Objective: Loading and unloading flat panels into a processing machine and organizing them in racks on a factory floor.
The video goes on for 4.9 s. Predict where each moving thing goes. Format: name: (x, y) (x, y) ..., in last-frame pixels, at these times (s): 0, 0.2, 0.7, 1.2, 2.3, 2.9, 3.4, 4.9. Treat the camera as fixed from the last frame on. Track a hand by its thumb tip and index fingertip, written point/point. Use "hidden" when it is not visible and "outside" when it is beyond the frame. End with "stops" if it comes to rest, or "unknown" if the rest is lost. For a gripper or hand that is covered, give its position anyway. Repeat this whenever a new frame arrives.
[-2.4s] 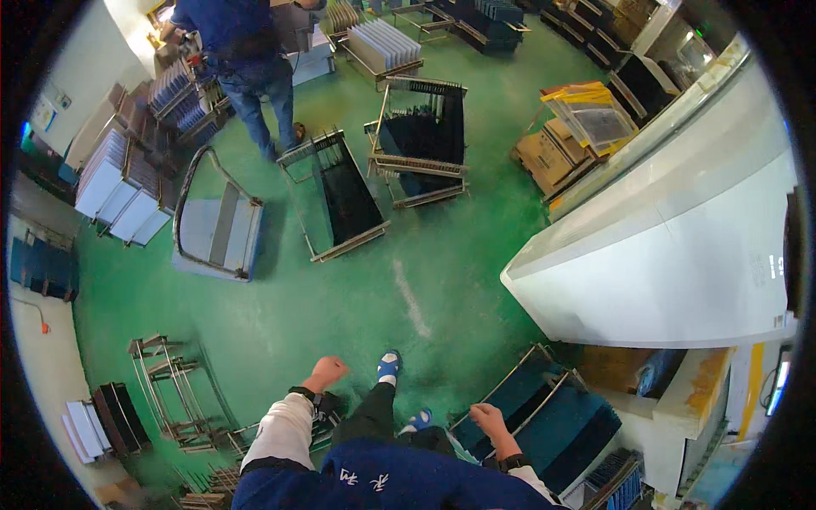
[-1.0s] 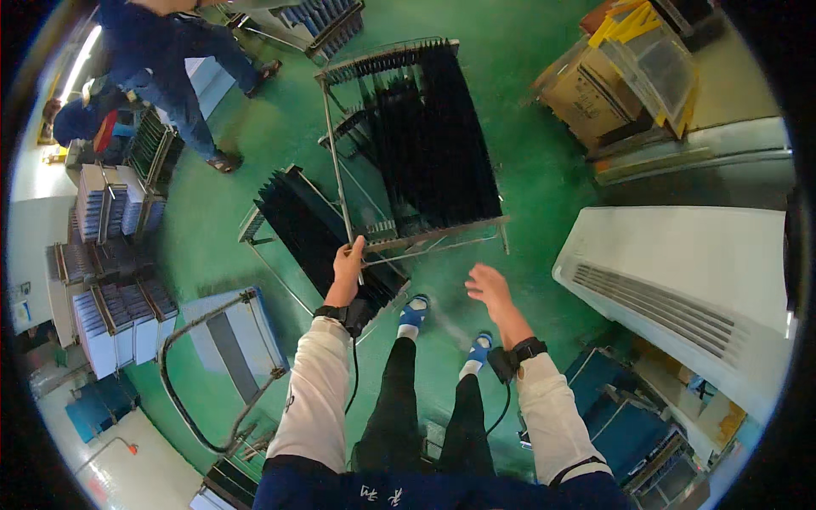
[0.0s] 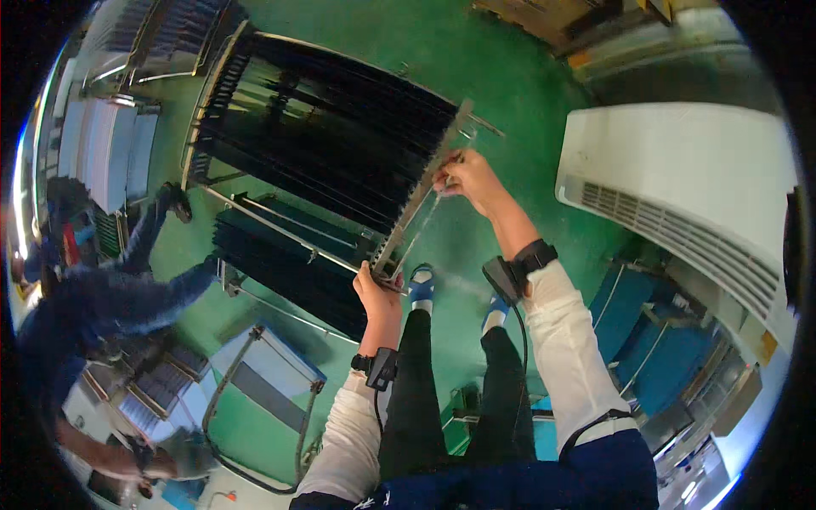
metal rack of dark panels: (325, 143) (345, 148) (369, 144) (373, 148) (393, 243) (473, 271) (544, 358) (594, 399)
metal rack of dark panels: hidden hidden hidden hidden (374, 223) (446, 236) (438, 266) hidden
left hand: (363, 264)/(369, 266) (353, 267)/(355, 270) (306, 233)/(280, 222) (308, 242)/(298, 227) (324, 299)/(325, 292) (364, 310)/(364, 305) (441, 360)/(444, 354) (499, 411)/(500, 405)
right hand: (448, 164)/(447, 159) (450, 155)/(445, 157) (433, 193)/(429, 195) (425, 193)/(421, 192) (434, 296)/(442, 278) (483, 287)/(478, 287) (495, 331)/(496, 328) (549, 366)/(550, 360)

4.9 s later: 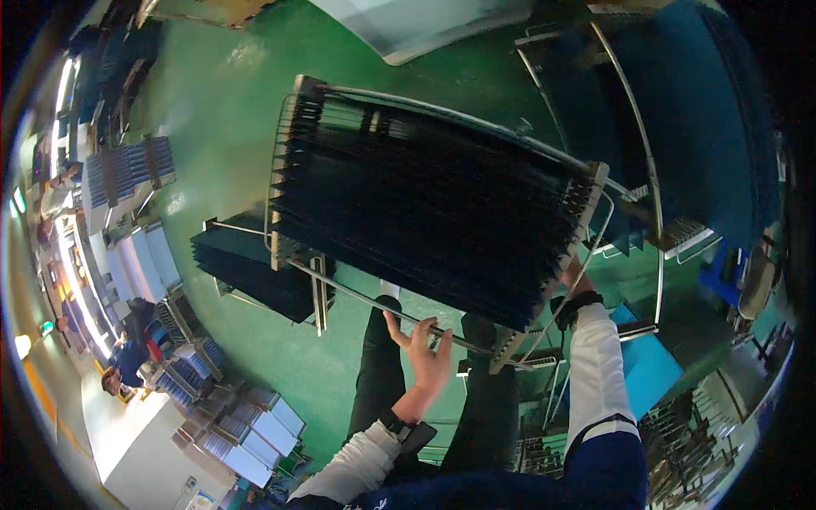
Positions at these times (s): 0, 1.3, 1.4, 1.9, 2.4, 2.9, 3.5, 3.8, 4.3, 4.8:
metal rack of dark panels: (427, 217) (438, 235) (433, 236) (421, 240) (432, 236) (431, 228) (544, 198) (546, 198) (554, 199) (553, 178)
metal rack of dark teal panels: (259, 270) (259, 270) (259, 270) (259, 270) (259, 270) (259, 270) (259, 270) (264, 267) (273, 269) (283, 274)
left hand: (446, 331)/(435, 320) (350, 281)/(348, 277) (343, 284)/(341, 280) (365, 305)/(365, 295) (360, 274)/(361, 264) (352, 263)/(353, 246) (387, 201)/(380, 193) (322, 238)/(311, 235) (322, 239)/(318, 243) (341, 258)/(337, 259)
right hand: (555, 257)/(550, 247) (548, 295)/(545, 288) (538, 299)/(535, 293) (572, 329)/(562, 329) (587, 330)/(575, 323) (571, 353)/(575, 348) (568, 349)/(563, 343) (571, 342)/(564, 338) (569, 343)/(568, 335) (577, 343)/(574, 334)

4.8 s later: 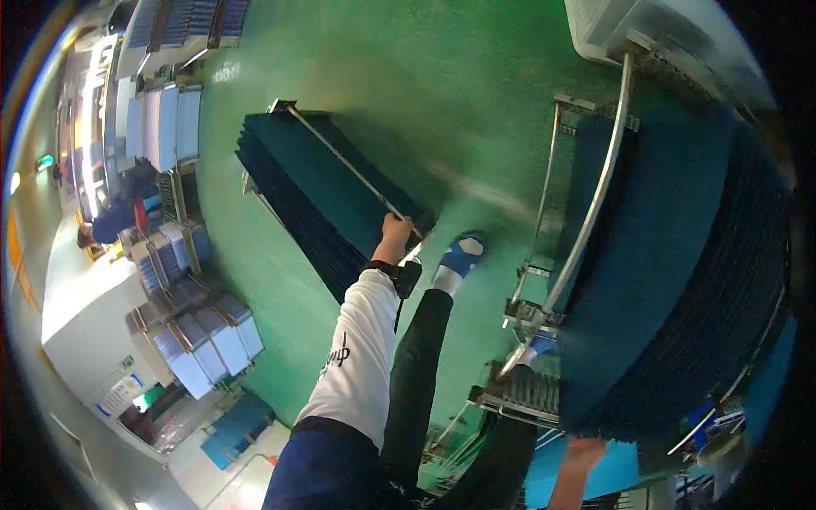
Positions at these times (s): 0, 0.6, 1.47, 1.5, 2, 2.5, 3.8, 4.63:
metal rack of dark panels: (669, 274) (666, 277) (655, 274) (656, 275) (648, 294) (682, 360) (693, 359) (693, 359)
metal rack of dark teal panels: (325, 198) (365, 226) (420, 178) (424, 180) (426, 164) (426, 164) (426, 164) hidden
left hand: (410, 219)/(404, 217) (445, 251)/(429, 242) (509, 233)/(506, 224) (512, 234)/(509, 224) (544, 266)/(548, 275) (514, 325)/(513, 315) (522, 419)/(509, 402) (641, 481)/(637, 471)
right hand: (602, 434)/(602, 422) (607, 420)/(599, 416) (600, 424)/(595, 414) (599, 424)/(594, 412) (592, 416)/(587, 411) (582, 399)/(569, 400) (466, 469)/(461, 466) (533, 498)/(530, 499)

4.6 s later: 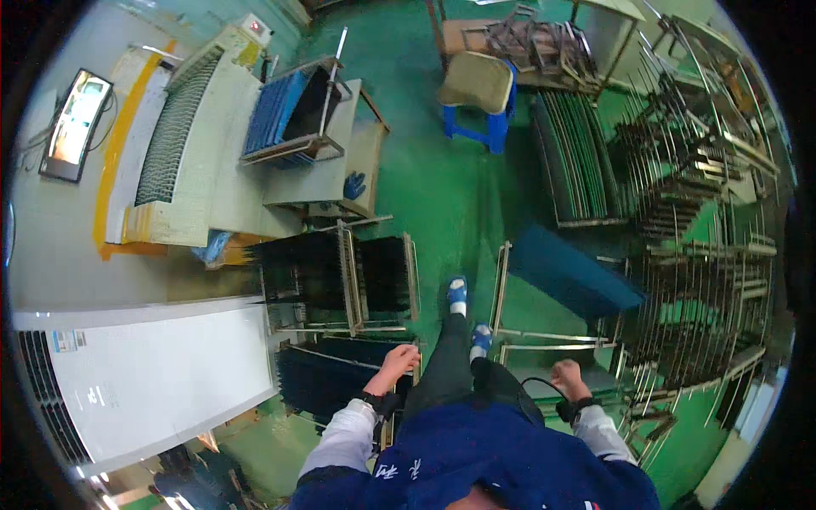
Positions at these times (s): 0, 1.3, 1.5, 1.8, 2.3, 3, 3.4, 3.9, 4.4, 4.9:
black copper-edged panel: (312, 105) (312, 105) (312, 105) (312, 105) (313, 118) (289, 98) (232, 97) (236, 157) (228, 170) (196, 180)
black panel with blue back: (293, 105) (293, 105) (293, 105) (293, 105) (293, 105) hidden hidden (293, 113) (301, 120) (266, 99)
left hand: (414, 348)/(417, 350) (350, 141)/(350, 144) (322, 135)/(320, 138) (311, 125)/(304, 129) (317, 126)/(315, 128) (295, 107)/(295, 107) (234, 115)/(229, 115) (266, 149)/(265, 155) (250, 170)/(251, 176) (212, 186)/(212, 190)
right hand: (557, 365)/(556, 370) (543, 146)/(545, 146) (496, 82)/(497, 84) (356, 64)/(359, 65) (294, 107)/(289, 110) (283, 91)/(285, 97) (272, 81)/(273, 88) (302, 106)/(294, 110) (310, 109)/(309, 111) (263, 81)/(261, 84)

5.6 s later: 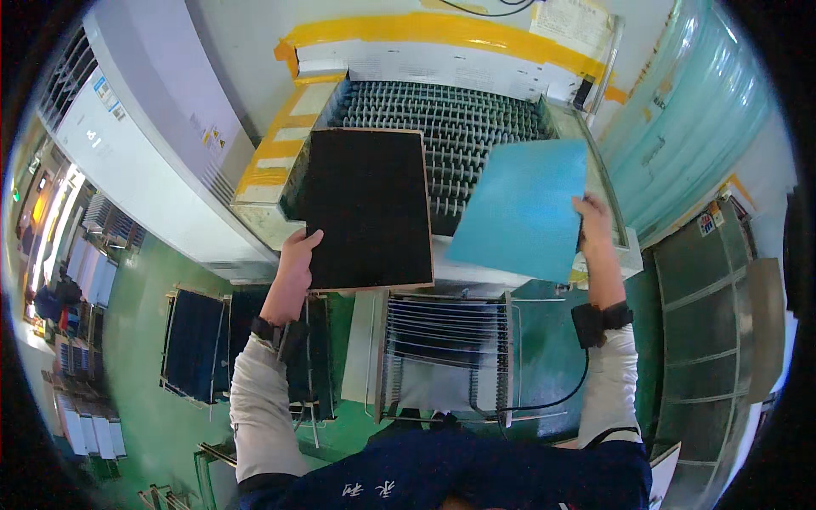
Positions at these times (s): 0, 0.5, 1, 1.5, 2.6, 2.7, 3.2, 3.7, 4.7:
black copper-edged panel: (369, 209) (380, 194) (384, 181) hidden hidden (406, 95) stops
black panel with blue back: (520, 210) (507, 189) (489, 186) (494, 162) (492, 116) stops
black copper-edged panel: hidden hidden hidden hidden (437, 359) (439, 360) (456, 350) (431, 276) (459, 245)
left hand: (319, 233)/(322, 227) (325, 210)/(321, 200) (379, 212)/(362, 182) unknown
right hand: (574, 198)/(570, 197) (480, 168)/(483, 155) (479, 223)/(488, 195) (482, 189)/(491, 166) (459, 375)/(459, 363) (462, 371)/(460, 365) (500, 354)/(496, 350) (507, 305)/(492, 280) (516, 290)/(511, 287)

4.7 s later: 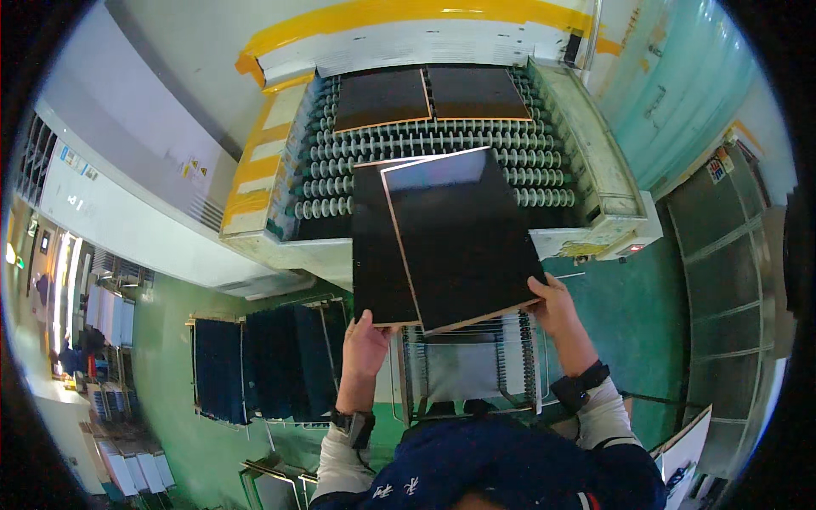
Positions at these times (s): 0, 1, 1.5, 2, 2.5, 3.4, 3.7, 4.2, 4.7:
black copper-edged panel: (462, 240) (502, 179) (525, 159) stops
black copper-edged panel: (383, 249) (391, 185) (529, 144) stops
left hand: (367, 313)/(374, 305) (330, 249)/(337, 250) (341, 296)/(354, 297) (396, 396)/(396, 400) (402, 411)/(405, 415) (399, 415)/(399, 416) (400, 412)/(401, 414) (399, 411)/(402, 413) (409, 411)/(408, 413)
right hand: (530, 278)/(525, 274) (552, 230)/(548, 240) (573, 266)/(566, 269) (616, 265)/(612, 268) (610, 255)/(607, 258) stops

